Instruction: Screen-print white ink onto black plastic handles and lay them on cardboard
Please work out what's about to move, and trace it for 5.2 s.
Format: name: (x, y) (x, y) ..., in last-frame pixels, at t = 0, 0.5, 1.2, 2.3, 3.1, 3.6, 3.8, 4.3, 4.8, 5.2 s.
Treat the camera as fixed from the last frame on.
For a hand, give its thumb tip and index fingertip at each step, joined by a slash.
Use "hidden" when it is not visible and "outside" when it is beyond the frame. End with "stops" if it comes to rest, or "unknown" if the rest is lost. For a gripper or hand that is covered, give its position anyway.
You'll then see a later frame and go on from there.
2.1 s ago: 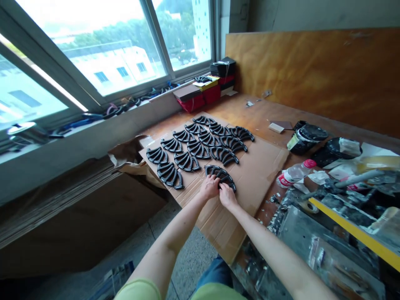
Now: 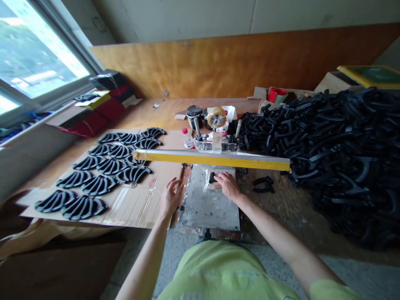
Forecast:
yellow-edged screen printing frame: (212, 157) (212, 161) (210, 195) (205, 179) (211, 155) (211, 155) (214, 155) (212, 197) stops
small wooden squeegee: (217, 142) (217, 142) (217, 160) (203, 147) (203, 147) (203, 147) (203, 147) (203, 147) (207, 179) (210, 177)
curved black plastic handle: (217, 178) (217, 178) hidden hidden hidden (163, 201) stops
curved black plastic handle: (262, 180) (262, 180) hidden hidden (264, 180) (218, 179) (215, 179) hidden hidden hidden
left hand: (182, 185)/(181, 181) (163, 150)/(179, 152) (188, 189)/(188, 183) (167, 165)/(178, 165) unknown
right hand: (219, 182)/(213, 179) (228, 174)/(226, 169) (218, 163)/(218, 161) (240, 149)/(238, 147) (252, 178)/(253, 180) (224, 182)/(219, 179) (218, 182)/(214, 180) (224, 158)/(222, 147) (218, 180)/(215, 182) (213, 179)/(210, 178)

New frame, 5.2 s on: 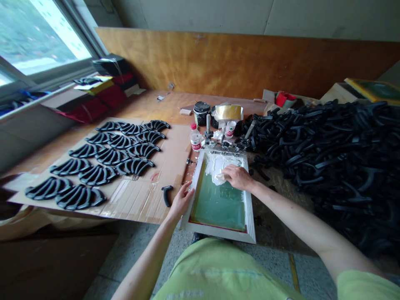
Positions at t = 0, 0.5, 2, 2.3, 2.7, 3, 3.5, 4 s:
yellow-edged screen printing frame: (220, 196) (237, 159) (239, 156) stops
small wooden squeegee: (222, 176) (225, 139) stops
white wiping cloth: hidden hidden hidden hidden (260, 158) (244, 179) (203, 197) (210, 197)
curved black plastic handle: hidden (225, 178) hidden hidden hidden (197, 202) (193, 204) (198, 201)
left hand: (195, 189)/(192, 183) (184, 147)/(193, 147) unknown
right hand: (223, 178)/(219, 176) (246, 162)/(246, 161) unknown

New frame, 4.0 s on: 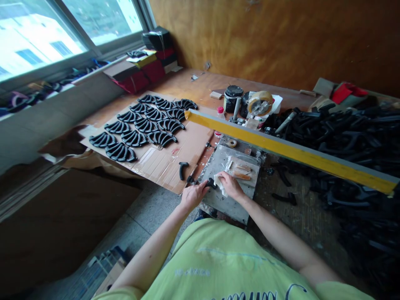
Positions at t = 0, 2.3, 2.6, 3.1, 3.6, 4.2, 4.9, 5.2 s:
yellow-edged screen printing frame: (272, 144) (272, 144) (272, 144) (272, 144) (272, 144) (259, 147) (231, 182) (231, 183)
small wooden squeegee: (252, 124) (252, 124) (252, 124) (252, 124) (252, 124) (252, 124) (241, 147) (236, 166)
curved black plastic handle: (209, 183) (206, 186) (213, 189) (224, 195) hidden hidden hidden hidden
curved black plastic handle: (283, 175) hidden hidden (300, 191) (276, 176) (239, 167) hidden hidden
left hand: (208, 188)/(207, 182) (206, 189)/(205, 182) (200, 190)/(200, 194) (237, 187)/(232, 197) (251, 191)/(250, 189) (203, 125)/(213, 128) (209, 169)/(209, 162) (209, 169)/(209, 162)

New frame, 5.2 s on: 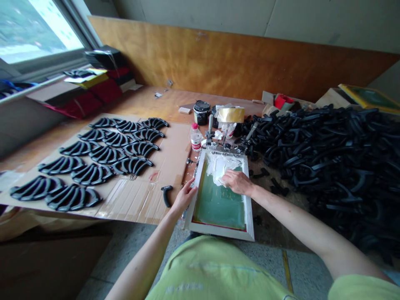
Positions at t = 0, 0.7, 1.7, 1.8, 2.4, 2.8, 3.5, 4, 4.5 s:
yellow-edged screen printing frame: (221, 194) (223, 195) (229, 159) (229, 159) (234, 157) (220, 195) (219, 195) (220, 196) (240, 159)
small wooden squeegee: (224, 179) (227, 149) (244, 145) (244, 145) (244, 145) (244, 145) (229, 178) (227, 153) (227, 142)
curved black plastic handle: hidden hidden (265, 173) (263, 176) (227, 178) hidden hidden hidden (227, 178)
left hand: (197, 187)/(195, 179) (195, 177)/(197, 175) unknown
right hand: (227, 180)/(225, 182) (230, 150)/(229, 138) (262, 177)/(256, 173) (263, 178)/(257, 175) (229, 182)/(223, 179) (247, 159)/(245, 151) (227, 179)/(225, 182) (225, 156)/(222, 145) (232, 180)/(231, 176)

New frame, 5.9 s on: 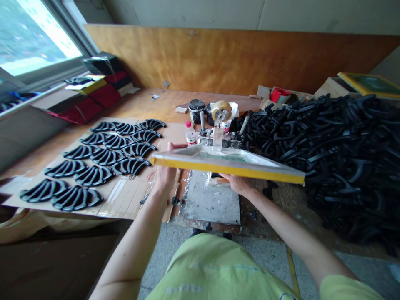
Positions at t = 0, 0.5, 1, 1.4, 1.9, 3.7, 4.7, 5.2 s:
yellow-edged screen printing frame: (224, 163) (215, 190) (215, 190) (214, 191) (231, 149) (221, 173) (215, 190) (216, 191)
small wooden squeegee: (217, 138) (214, 153) (214, 170) (211, 158) (210, 138) (210, 138) (209, 169) (213, 138)
curved black plastic handle: (219, 175) hidden hidden hidden (137, 200) stops
left hand: (171, 147)/(184, 149) (190, 189)/(188, 181) (190, 189)/(189, 184) (188, 187)/(187, 180) (176, 143)/(186, 143) (174, 154)/(188, 157) (190, 186)/(190, 182) (182, 171)/(187, 171)
right hand: (227, 178)/(220, 175) (217, 155)/(214, 151) (220, 174)/(216, 175) (215, 163)/(208, 155) (236, 166)/(236, 161) unknown

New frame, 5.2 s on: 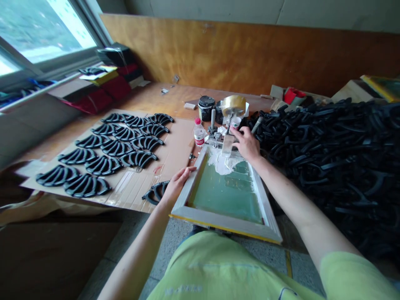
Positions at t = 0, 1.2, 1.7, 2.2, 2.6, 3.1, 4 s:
yellow-edged screen printing frame: (225, 192) (250, 154) (250, 154) (234, 171) (221, 192) (221, 191) (252, 151)
small wooden squeegee: (228, 143) (228, 143) (228, 143) (228, 143) (226, 153) (226, 169) (230, 134)
curved black plastic handle: hidden (142, 206) (151, 197) (144, 199) stops
curved black plastic handle: hidden (271, 190) (225, 174) hidden hidden hidden (227, 174)
left hand: (191, 169)/(196, 168) (150, 202)/(151, 214) (155, 183)/(157, 193) (184, 148)/(198, 153) (198, 184)/(196, 176) (198, 185)/(196, 178) (192, 143)/(197, 141)
right hand: (236, 143)/(234, 130) (268, 192)/(268, 185) (230, 177)/(224, 174) (256, 163)/(252, 157) (227, 156)/(225, 152) (231, 172)/(226, 174) (239, 174)/(238, 170)

